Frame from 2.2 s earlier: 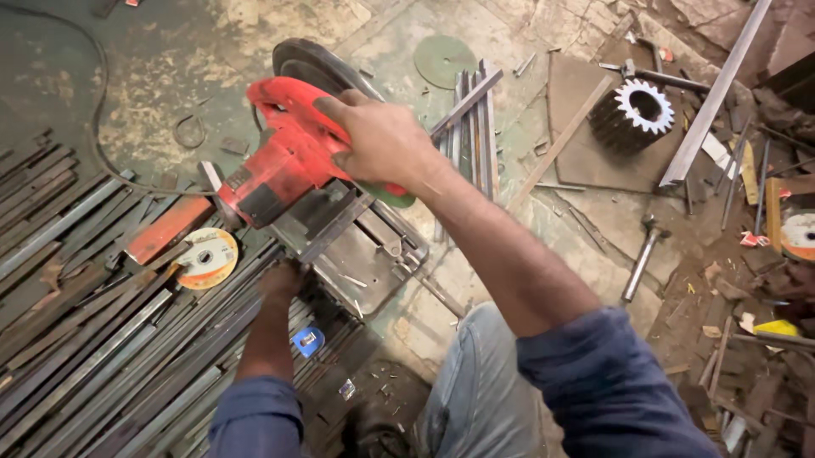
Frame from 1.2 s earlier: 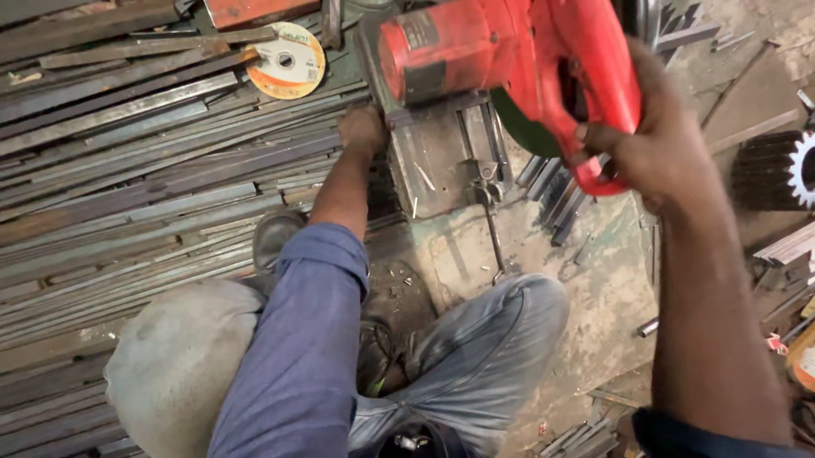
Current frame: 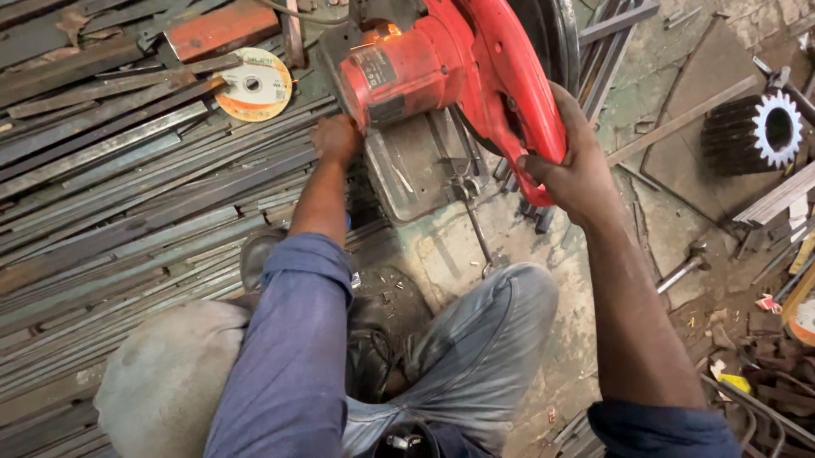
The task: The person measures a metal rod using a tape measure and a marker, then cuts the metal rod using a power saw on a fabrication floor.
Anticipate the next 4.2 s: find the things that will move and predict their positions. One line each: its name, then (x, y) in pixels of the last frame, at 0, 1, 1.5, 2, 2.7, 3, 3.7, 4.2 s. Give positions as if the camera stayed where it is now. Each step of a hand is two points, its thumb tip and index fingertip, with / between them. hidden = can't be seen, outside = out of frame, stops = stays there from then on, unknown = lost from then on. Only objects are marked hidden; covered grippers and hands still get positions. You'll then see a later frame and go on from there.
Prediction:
left hand: (362, 131)/(351, 128) (363, 129)/(356, 127) (362, 137)/(346, 133) (354, 134)/(339, 136) (348, 144)/(322, 131) (348, 138)/(322, 120) (353, 131)/(332, 109) (346, 140)/(317, 105)
right hand: (522, 166)/(538, 85) (525, 164)/(546, 78) (517, 147)/(540, 53) (515, 166)/(545, 84) (508, 172)/(544, 94) (511, 178)/(540, 101) (506, 182)/(537, 105) (508, 183)/(537, 110)

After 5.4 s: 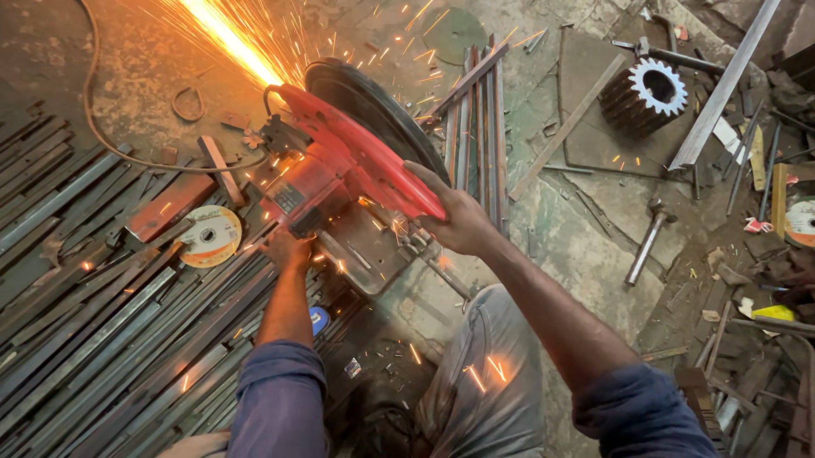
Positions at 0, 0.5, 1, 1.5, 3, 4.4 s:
right hand: (422, 221)/(410, 160) (425, 221)/(412, 159) (427, 218)/(415, 158) (427, 221)/(413, 161) (429, 223)/(417, 164) (420, 212)/(433, 164)

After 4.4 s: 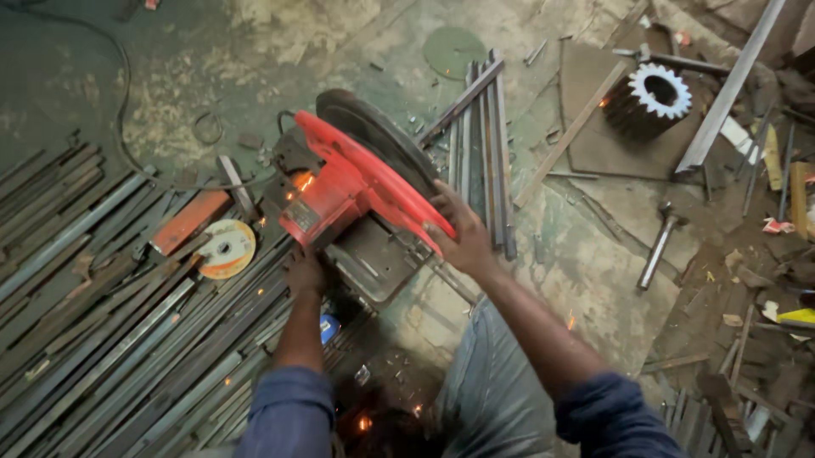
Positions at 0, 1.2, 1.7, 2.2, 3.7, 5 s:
red chop saw: (353, 184) (294, 162) stops
long metal rod: (229, 328) (231, 327) (236, 310) (237, 310) (218, 352) (240, 347)
short metal rod piece: (456, 107) (456, 107) (461, 98) (485, 135) (480, 163) (480, 163)
blue tape measure: (327, 329) (327, 329) (327, 329) (327, 329) (327, 329) (335, 348)
thin white marker: (368, 267) (368, 267) (368, 267) (368, 267) (362, 295) hidden
left hand: (317, 256)/(305, 242) (344, 292)/(311, 247) (339, 294)/(309, 243) (335, 300)/(304, 248) (208, 386)/(200, 364) (332, 376)/(316, 340)
right hand: (425, 228)/(437, 183) (493, 190)/(476, 187) (427, 166)/(423, 169) (487, 205)/(494, 194) (373, 281)/(366, 273) (327, 345)/(328, 333)

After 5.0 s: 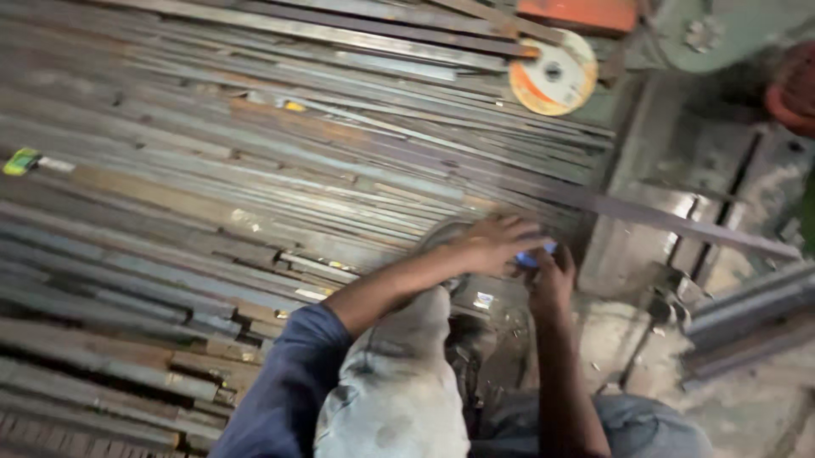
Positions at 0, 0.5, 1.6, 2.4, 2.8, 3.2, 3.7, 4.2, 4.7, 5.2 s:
blue tape measure: (535, 254) (523, 247) (452, 134) (469, 136) (470, 133) (465, 137) (460, 131) (433, 130) (438, 145) (432, 158)
thin white marker: hidden (537, 280) (770, 397) (763, 400) (768, 401) (764, 401) (753, 388) (610, 289) (507, 217) (494, 212)
left hand: (516, 273)/(548, 240) (541, 270)/(549, 239) (465, 158)/(459, 142) (484, 148)/(475, 139) (485, 145)/(476, 136) (480, 145)/(473, 139) (474, 142)/(465, 129) (453, 142)/(441, 130) (449, 161)/(443, 138) (447, 169)/(445, 153)
right hand: (540, 248)/(546, 238) (535, 264)/(538, 241) outside (758, 376)/(780, 373) (763, 380)/(784, 376) (758, 378)/(779, 373) (745, 369)/(767, 366) (689, 333)/(689, 321) (521, 198)/(515, 190) (516, 192)/(507, 191)

